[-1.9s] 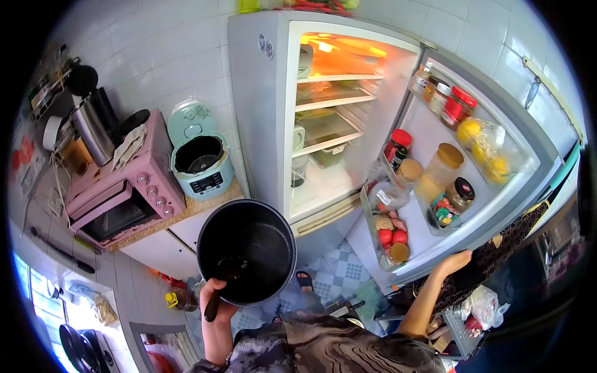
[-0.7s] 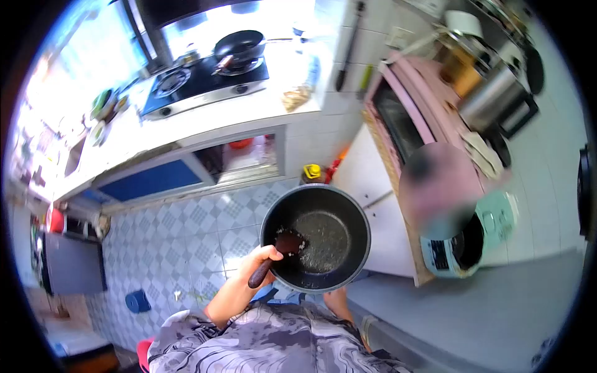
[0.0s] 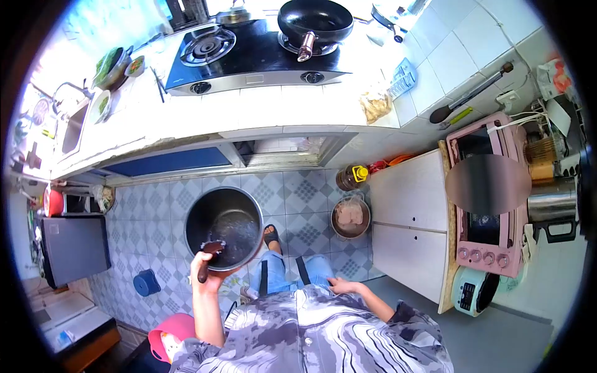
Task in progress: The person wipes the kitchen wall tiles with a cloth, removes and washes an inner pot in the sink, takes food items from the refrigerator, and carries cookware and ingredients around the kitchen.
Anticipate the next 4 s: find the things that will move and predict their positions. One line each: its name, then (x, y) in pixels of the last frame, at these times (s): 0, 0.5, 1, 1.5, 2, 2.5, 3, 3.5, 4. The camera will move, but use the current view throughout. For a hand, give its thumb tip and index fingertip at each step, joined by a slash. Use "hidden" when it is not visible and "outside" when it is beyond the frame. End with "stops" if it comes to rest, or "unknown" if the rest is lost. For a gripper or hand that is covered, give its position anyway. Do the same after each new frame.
black inner pot with copper exterior: (224, 229) (269, 184) (321, 231) (298, 338) (275, 359) (282, 336) (280, 321) (255, 311) (245, 329)
dark wooden rice paddle: (208, 258) (241, 206) (295, 214) (287, 329) (266, 355) (274, 329) (271, 313) (246, 309) (229, 327)
left hand: (208, 255)/(220, 242) (241, 203)/(260, 196) (302, 219)/(312, 222) (290, 337)/(294, 328) (270, 360)/(270, 354) (278, 333)/(277, 330) (274, 318)/(274, 315) (247, 312)/(250, 308) (233, 331)/(232, 326)
right hand: (325, 289)/(326, 281) (310, 271)/(317, 262) (246, 311)/(244, 312) (219, 323)/(213, 321) (205, 337)/(202, 333) (215, 335)/(211, 332) (232, 339)/(230, 338) (257, 333)/(255, 333) (254, 328)/(251, 328)

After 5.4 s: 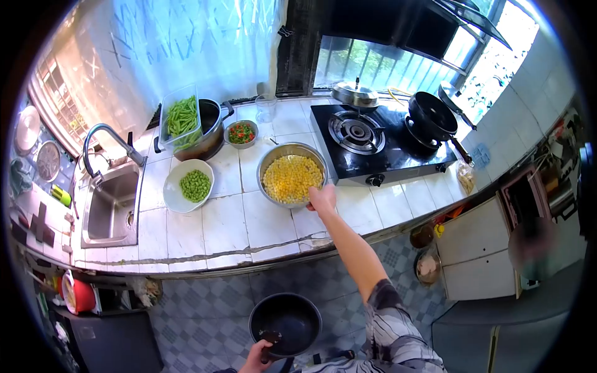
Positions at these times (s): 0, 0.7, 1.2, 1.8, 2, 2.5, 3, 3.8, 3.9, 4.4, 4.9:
black inner pot with copper exterior: (285, 325) (342, 340) (399, 368) (393, 367) (417, 368) (438, 361) (427, 344) (449, 357) (447, 355) outside outside
dark wooden rice paddle: (268, 345) (324, 350) (397, 372) (396, 369) (419, 370) (440, 359) (431, 342) (447, 355) (441, 355) outside outside
large kitchen knife: (402, 369) (402, 369) (402, 369) (401, 369) (407, 364) (439, 337) (435, 316) (451, 331) (446, 330) (411, 360) outside
dark wooden cutting board: (386, 372) (386, 372) (386, 372) (386, 372) (386, 372) (386, 372) (383, 371) outside outside outside outside
left hand: (276, 361)/(268, 345) (327, 349)/(332, 344) (400, 372)/(396, 368) (400, 371)/(391, 365) (421, 370)/(415, 368) (441, 360)/(438, 357) (434, 342)/(427, 340) (449, 355)/(446, 355) (443, 359)/(442, 360) outside outside
right hand: (312, 188)/(316, 194) (394, 334)/(390, 336) outside outside outside (426, 367)/(426, 364) (409, 357)/(408, 358) outside outside outside (421, 372)/(428, 372)

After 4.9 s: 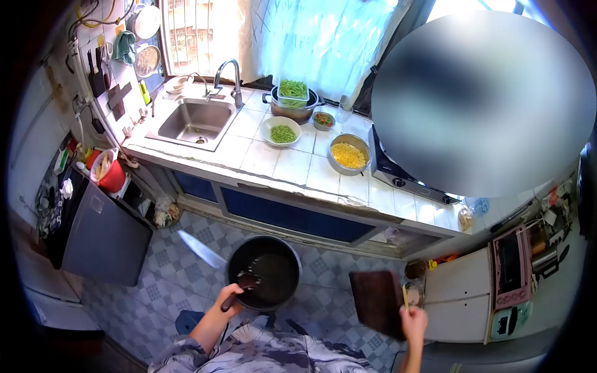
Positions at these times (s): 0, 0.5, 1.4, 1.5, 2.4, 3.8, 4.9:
black inner pot with copper exterior: (264, 272) (187, 225) (124, 182) (118, 178) (106, 164) (90, 173) (105, 132)
dark wooden rice paddle: (239, 290) (179, 251) (119, 204) (111, 200) (95, 185) hidden (96, 141)
large kitchen knife: (211, 256) (152, 231) (94, 195) (88, 190) (78, 170) (66, 167) (106, 132)
dark wooden cutting board: (378, 303) (334, 140) (157, 91) (148, 86) (133, 77) (121, 106) (123, 104)
left hand: (240, 290)/(255, 283) (179, 252)/(190, 232) (118, 202)/(124, 191) (108, 197)/(116, 188) (94, 181)/(101, 178) (78, 185)/(86, 184) (91, 142)/(103, 137)
right hand: (402, 308)/(407, 317) (359, 133)/(372, 144) (162, 58)/(166, 61) (152, 56)/(155, 59) (131, 70)/(131, 75) (109, 138)/(113, 137) (128, 152)/(131, 152)

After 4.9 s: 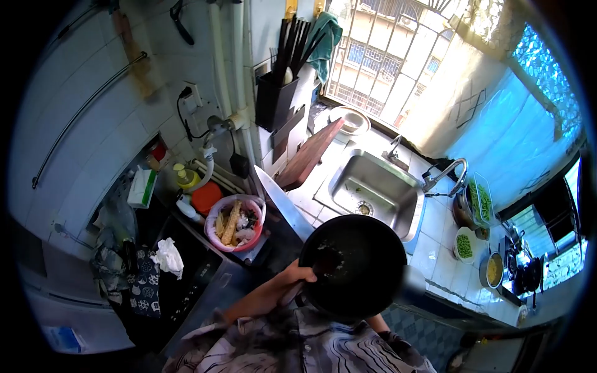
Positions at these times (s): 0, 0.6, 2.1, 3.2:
black inner pot with copper exterior: (353, 267) (379, 210) (282, 246) outside
dark wooden rice paddle: (315, 269) (331, 225) (255, 271) outside
large kitchen knife: (293, 215) (391, 149) hidden hidden
left hand: (313, 279)/(329, 261) (337, 227)/(352, 212) (256, 273)/(262, 260) outside
right hand: (333, 257)/(331, 251) (414, 157)/(411, 150) (347, 183)/(351, 182) outside

